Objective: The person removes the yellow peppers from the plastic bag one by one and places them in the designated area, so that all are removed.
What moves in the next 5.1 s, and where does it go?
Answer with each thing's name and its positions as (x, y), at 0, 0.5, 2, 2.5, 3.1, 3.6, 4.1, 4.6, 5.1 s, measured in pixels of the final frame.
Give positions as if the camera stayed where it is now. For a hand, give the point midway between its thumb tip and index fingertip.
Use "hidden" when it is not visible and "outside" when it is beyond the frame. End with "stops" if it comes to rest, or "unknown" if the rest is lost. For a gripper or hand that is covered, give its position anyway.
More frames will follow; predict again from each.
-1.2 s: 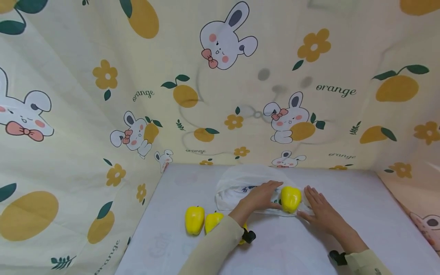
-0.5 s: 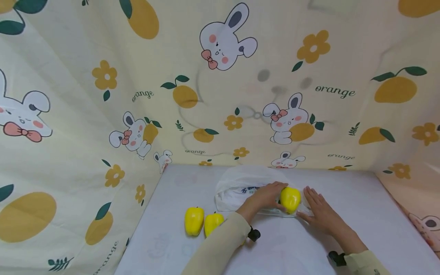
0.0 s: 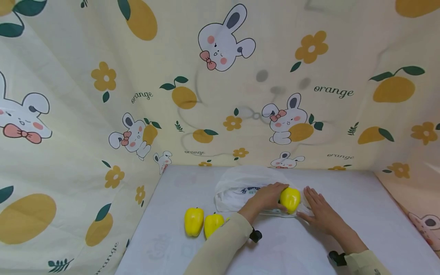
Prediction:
yellow bell pepper: (290, 199) (288, 196) (250, 187) (232, 186) (214, 186) (197, 187) (184, 192) (176, 202) (173, 212)
left hand: (293, 198) (289, 196) (251, 187) (234, 186) (216, 187) (199, 187) (186, 192) (177, 202) (176, 210)

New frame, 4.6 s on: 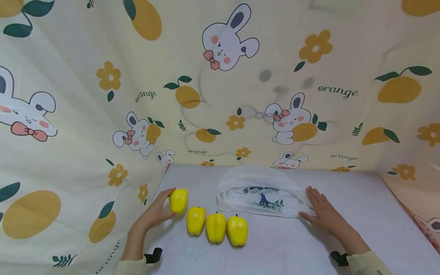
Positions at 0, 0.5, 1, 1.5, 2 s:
yellow bell pepper: (179, 201) (176, 211) (177, 216) stops
left hand: (180, 201) (178, 209) (178, 215) stops

